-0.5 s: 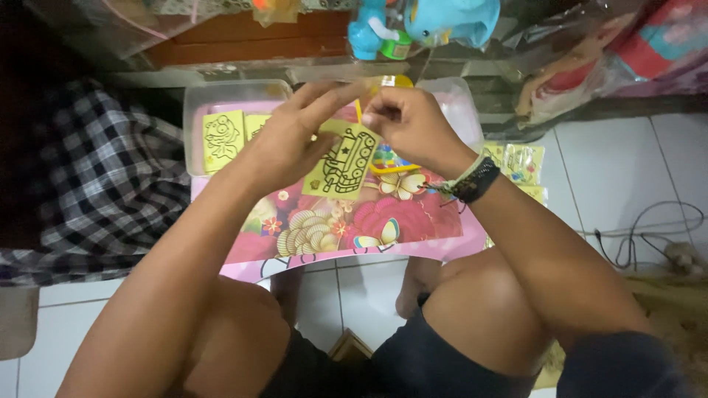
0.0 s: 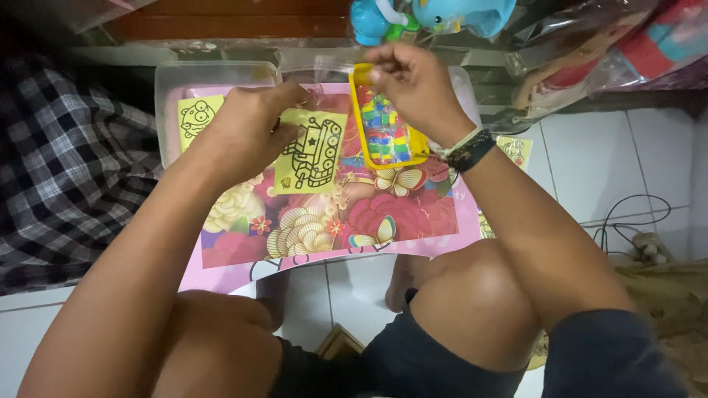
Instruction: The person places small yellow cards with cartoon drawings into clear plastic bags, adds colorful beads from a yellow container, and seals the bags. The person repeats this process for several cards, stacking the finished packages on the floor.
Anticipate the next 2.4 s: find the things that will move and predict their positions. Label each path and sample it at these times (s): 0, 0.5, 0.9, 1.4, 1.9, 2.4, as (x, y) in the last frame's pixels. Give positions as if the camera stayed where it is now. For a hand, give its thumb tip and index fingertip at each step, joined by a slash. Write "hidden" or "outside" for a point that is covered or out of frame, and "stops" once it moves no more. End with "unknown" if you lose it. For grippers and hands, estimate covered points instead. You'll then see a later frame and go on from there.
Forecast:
yellow tank card in clear plastic bag: (310, 150) (286, 151) (300, 151) (353, 172) (364, 169) (350, 165)
small packet of colorful beads: hidden hidden (412, 91) (409, 110) (399, 122) (387, 127)
left hand: (290, 128)/(308, 106) (262, 136)/(273, 108) (284, 129)/(296, 103) (342, 147)/(359, 128) (360, 147)/(363, 135) (349, 148)/(351, 132)
right hand: (370, 78)/(366, 68) (392, 117)/(386, 114) (413, 89)/(410, 87) (404, 94)/(403, 91) (397, 128)/(398, 130) (384, 131)/(380, 130)

